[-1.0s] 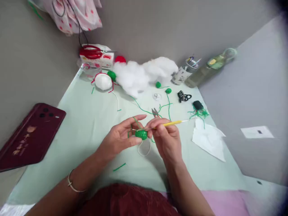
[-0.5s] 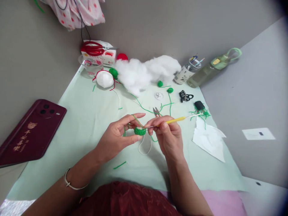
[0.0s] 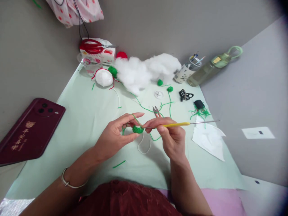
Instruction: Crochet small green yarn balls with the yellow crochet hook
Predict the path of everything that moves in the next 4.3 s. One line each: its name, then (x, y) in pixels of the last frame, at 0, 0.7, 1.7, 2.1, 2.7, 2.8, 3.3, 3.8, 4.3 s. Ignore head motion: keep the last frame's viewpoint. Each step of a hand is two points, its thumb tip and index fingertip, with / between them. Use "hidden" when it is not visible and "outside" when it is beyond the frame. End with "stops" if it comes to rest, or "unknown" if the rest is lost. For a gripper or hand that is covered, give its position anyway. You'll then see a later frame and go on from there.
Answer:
yellow crochet hook: (176, 125) (176, 120) (172, 130) (170, 144) (160, 155) (160, 154) (178, 137) (176, 121) (173, 122)
left hand: (139, 133)/(144, 119) (140, 133)/(145, 117) (137, 134)/(145, 124) (141, 130)/(140, 112) (142, 128)/(138, 109) (142, 128)/(137, 109) (140, 128)/(142, 111) (136, 126)/(148, 119) (142, 131)/(145, 116)
right hand: (158, 126)/(149, 128) (163, 123)/(154, 127) (151, 131)/(145, 133) (150, 133)/(142, 134) (143, 135)/(136, 131) (144, 133)/(139, 127) (157, 129)/(151, 126) (162, 122)/(157, 124) (160, 122)/(155, 123)

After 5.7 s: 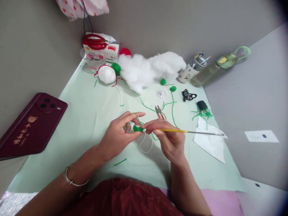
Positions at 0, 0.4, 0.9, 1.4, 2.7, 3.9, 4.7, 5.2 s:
yellow crochet hook: (173, 131) (171, 130) (176, 118) (179, 125) (181, 136) (176, 120) (176, 120) (170, 129)
left hand: (141, 131)/(146, 116) (143, 130)/(144, 114) (145, 133)/(143, 124) (143, 132)/(144, 118) (144, 125)/(146, 110) (143, 123)/(151, 115) (146, 135)/(149, 117) (142, 132)/(147, 118)
right hand: (153, 129)/(146, 131) (152, 128)/(146, 128) (164, 120)/(156, 124) (162, 126)/(154, 128) (159, 128)/(153, 126) (165, 121)/(157, 124) (161, 123)/(153, 125) (151, 129)/(145, 131)

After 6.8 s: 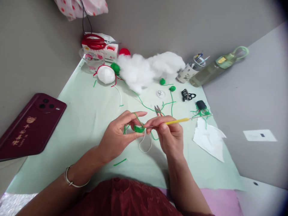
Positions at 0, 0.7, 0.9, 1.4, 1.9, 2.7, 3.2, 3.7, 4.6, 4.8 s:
yellow crochet hook: (176, 121) (160, 151) (157, 159) (158, 159) (178, 135) (177, 125) (175, 125) (169, 125) (159, 117) (160, 122)
left hand: (143, 132)/(146, 115) (143, 128)/(141, 110) (146, 129)/(140, 109) (146, 126)/(144, 111) (141, 130)/(144, 110) (138, 122)/(150, 116) (146, 131)/(149, 116) (146, 134)/(148, 113) stops
right hand: (162, 123)/(153, 126) (145, 132)/(137, 132) (143, 133)/(135, 134) (149, 133)/(141, 130) (156, 128)/(152, 126) (161, 124)/(156, 123) (158, 124)/(153, 124) (153, 122)/(147, 123) (148, 122)/(145, 119) (150, 123)/(148, 127)

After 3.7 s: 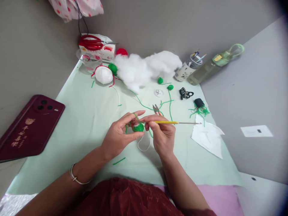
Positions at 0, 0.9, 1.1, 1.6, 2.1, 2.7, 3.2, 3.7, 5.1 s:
yellow crochet hook: (166, 122) (156, 115) (156, 120) (155, 118) (154, 121) (153, 122) (154, 121) (153, 121) (158, 119)
green crochet piece: (138, 128) (140, 128) (139, 129) (140, 130) (141, 136) (141, 134) (139, 137) (140, 134) (143, 131)
left hand: (143, 132)/(145, 112) (144, 131)/(145, 112) (144, 132)/(144, 111) (142, 133)/(147, 113) (142, 134)/(153, 123) (147, 134)/(147, 131) (144, 129)/(148, 133) (146, 137)/(149, 130) (149, 136)/(147, 124)
right hand: (150, 120)/(144, 121) (145, 120)/(143, 117) (147, 121)/(145, 125) (142, 122)/(142, 119) (145, 123)/(146, 135) (140, 126)/(144, 138) (143, 124)/(146, 135) (142, 125)/(144, 136) (156, 112)/(150, 122)

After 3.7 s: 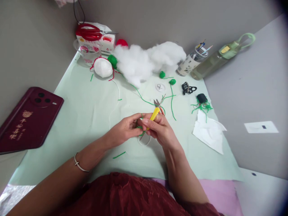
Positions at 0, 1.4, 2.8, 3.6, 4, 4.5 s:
yellow crochet hook: (154, 115) (159, 113) (180, 110) (168, 130) (154, 146) (175, 128)
green crochet piece: (140, 128) (144, 125) (139, 121) (138, 121) (139, 117) (137, 119)
left hand: (147, 131)/(149, 124) (150, 130)/(148, 117) (143, 124)/(135, 88) (141, 123)/(137, 97) (145, 120)/(130, 95) (143, 125)/(129, 91)
right hand: (142, 118)/(145, 130) (157, 105)/(151, 116) (164, 113)/(155, 116) (149, 124)/(142, 125) (147, 123)/(137, 120) (149, 121)/(143, 118)

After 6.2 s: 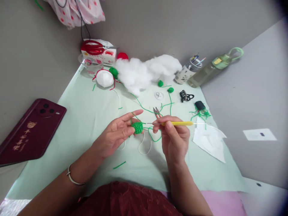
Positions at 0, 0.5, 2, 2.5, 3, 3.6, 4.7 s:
yellow crochet hook: (180, 124) (170, 124) (165, 156) (179, 124) (176, 135) (168, 125) (170, 142)
green crochet piece: (137, 128) (141, 133) (141, 129) (137, 129) (141, 128) (143, 132) (139, 131)
left hand: (138, 127)/(142, 112) (148, 140)/(146, 119) (143, 128)/(144, 111) (140, 130)/(143, 112) (142, 128)/(146, 114) (146, 137)/(146, 116) (144, 135)/(144, 116)
right hand: (166, 121)/(159, 123) (154, 124)/(148, 124) (149, 133)/(142, 130) (165, 122)/(159, 124) (157, 128)/(152, 125) (152, 125)/(147, 125) (148, 134)/(141, 131)

